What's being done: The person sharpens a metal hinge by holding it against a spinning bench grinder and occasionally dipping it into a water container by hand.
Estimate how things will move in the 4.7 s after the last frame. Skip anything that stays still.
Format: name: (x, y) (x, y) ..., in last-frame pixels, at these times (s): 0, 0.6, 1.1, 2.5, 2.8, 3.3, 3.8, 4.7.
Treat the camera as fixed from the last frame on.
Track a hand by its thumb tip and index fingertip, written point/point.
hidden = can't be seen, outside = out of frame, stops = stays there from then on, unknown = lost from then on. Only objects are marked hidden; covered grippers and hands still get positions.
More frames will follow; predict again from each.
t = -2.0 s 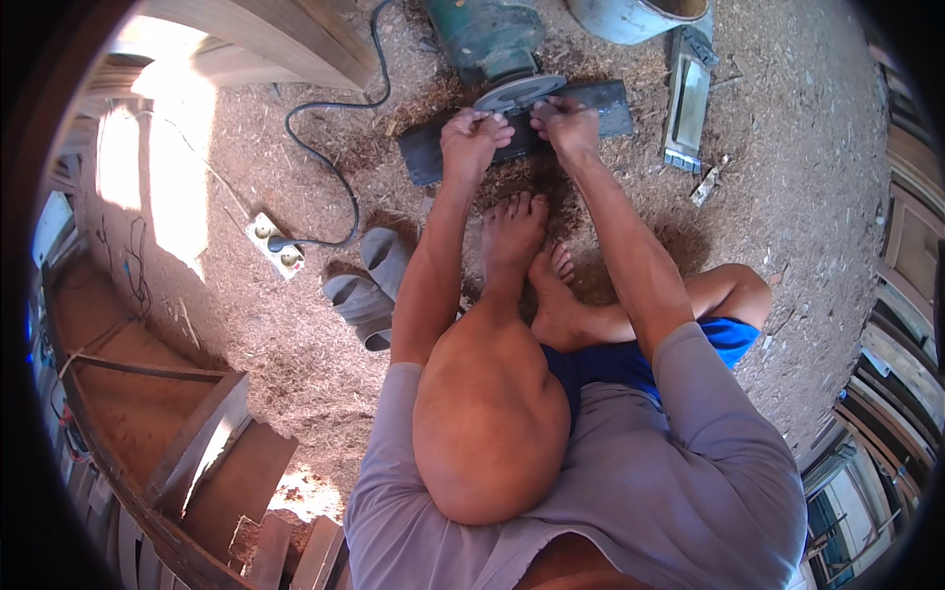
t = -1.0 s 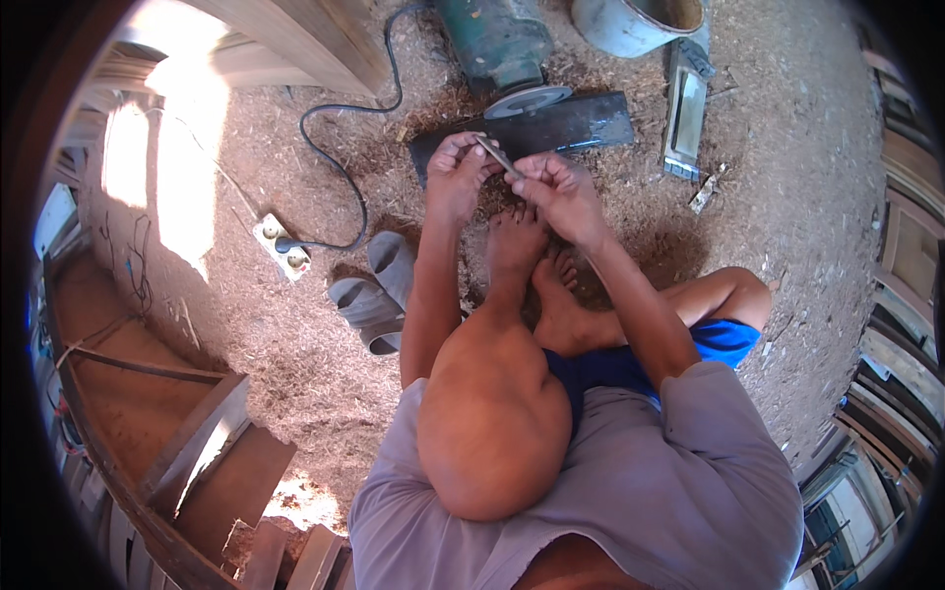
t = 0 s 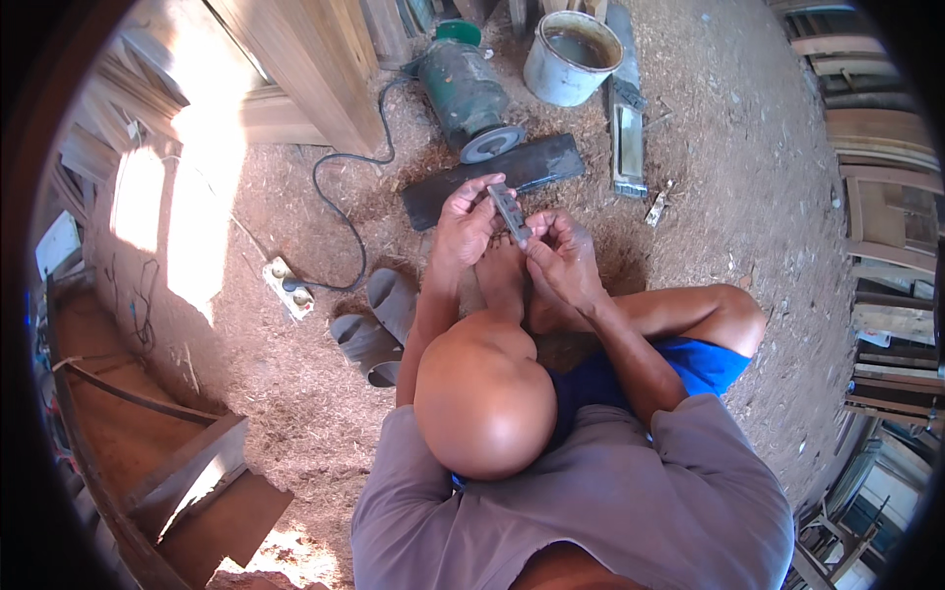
small flat metal hinge plate: (508, 214) (513, 188) (504, 173) (489, 169) stops
left hand: (493, 197)/(497, 175) (495, 198)/(493, 196) (486, 180)/(483, 181) (476, 173)/(474, 175) stops
right hand: (528, 239)/(532, 226) (537, 185)/(534, 183) (518, 172)/(522, 173) (505, 164)/(509, 163) stops

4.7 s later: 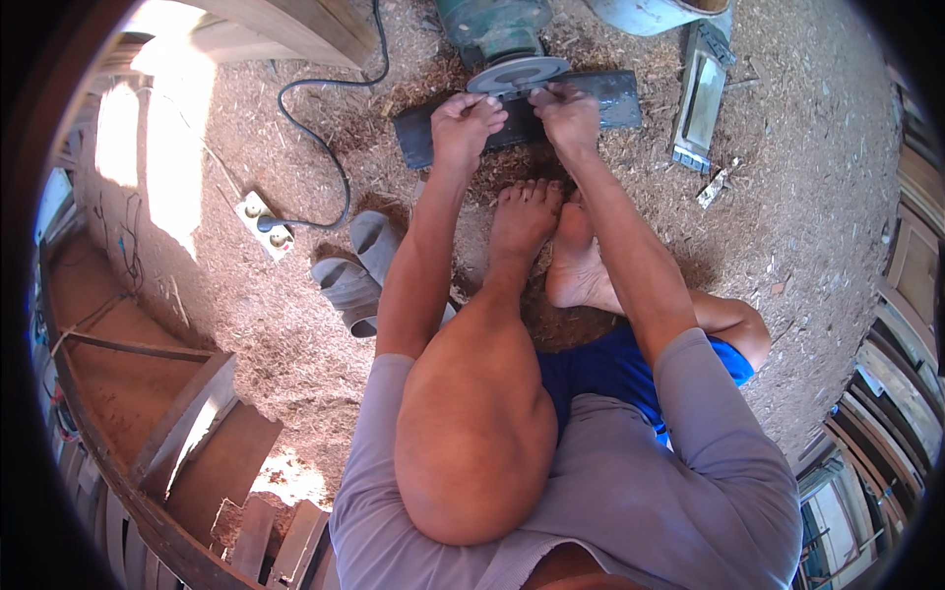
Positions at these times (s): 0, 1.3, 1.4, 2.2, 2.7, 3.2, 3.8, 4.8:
small flat metal hinge plate: (514, 94) (515, 93) (516, 94) (503, 97) (496, 98) (487, 99) (497, 96) (504, 96)
left hand: (494, 99)/(491, 99) (496, 97)/(494, 98) (497, 98)/(494, 99) (482, 101)/(480, 102) (475, 104)/(475, 105) (466, 108)/(465, 110) (479, 102)/(477, 103) (485, 99)/(484, 102)
right hand: (536, 96)/(546, 91) (536, 94)/(544, 92) (535, 93)/(543, 93) (523, 98)/(534, 98) (518, 97)/(525, 97) (508, 98)/(514, 99) (520, 92)/(522, 93) (529, 94)/(535, 92)

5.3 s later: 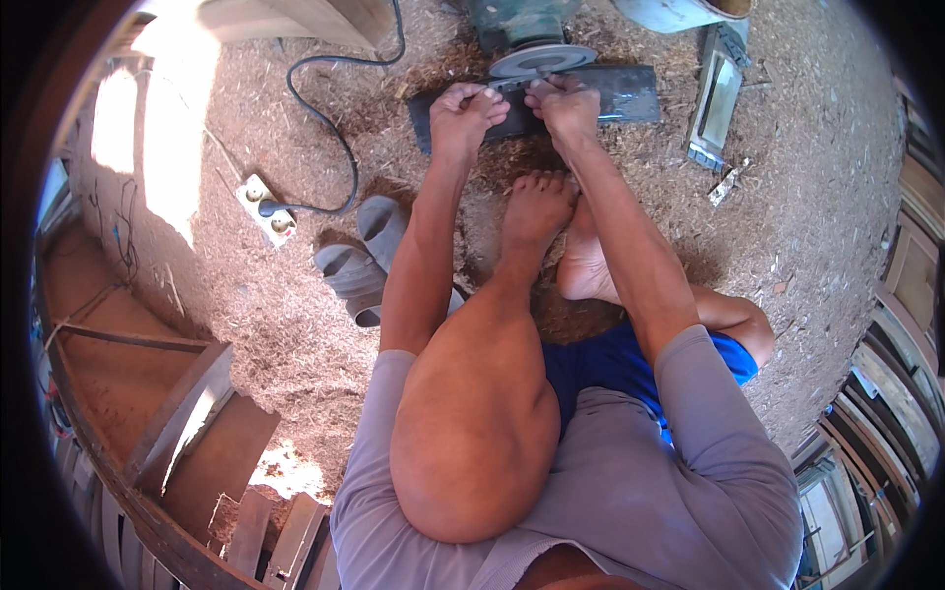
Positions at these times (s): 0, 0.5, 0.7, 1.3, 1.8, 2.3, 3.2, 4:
small flat metal hinge plate: (511, 86) (504, 85) (513, 83) (533, 83) (517, 84) (522, 150) (582, 187) (667, 179)
left hand: (492, 89)/(490, 92) (484, 92)/(483, 93) (493, 88)/(491, 89) (512, 85)/(510, 86) (498, 87)/(495, 88) (495, 124)/(500, 109) (559, 156)/(575, 133) (646, 150)/(644, 153)
right hand: (535, 82)/(541, 82) (529, 82)/(531, 85) (536, 82)/(543, 80) (554, 79)/(561, 77) (543, 84)/(549, 83) (564, 175)/(552, 161) (605, 216)/(596, 198) (698, 238)/(690, 216)

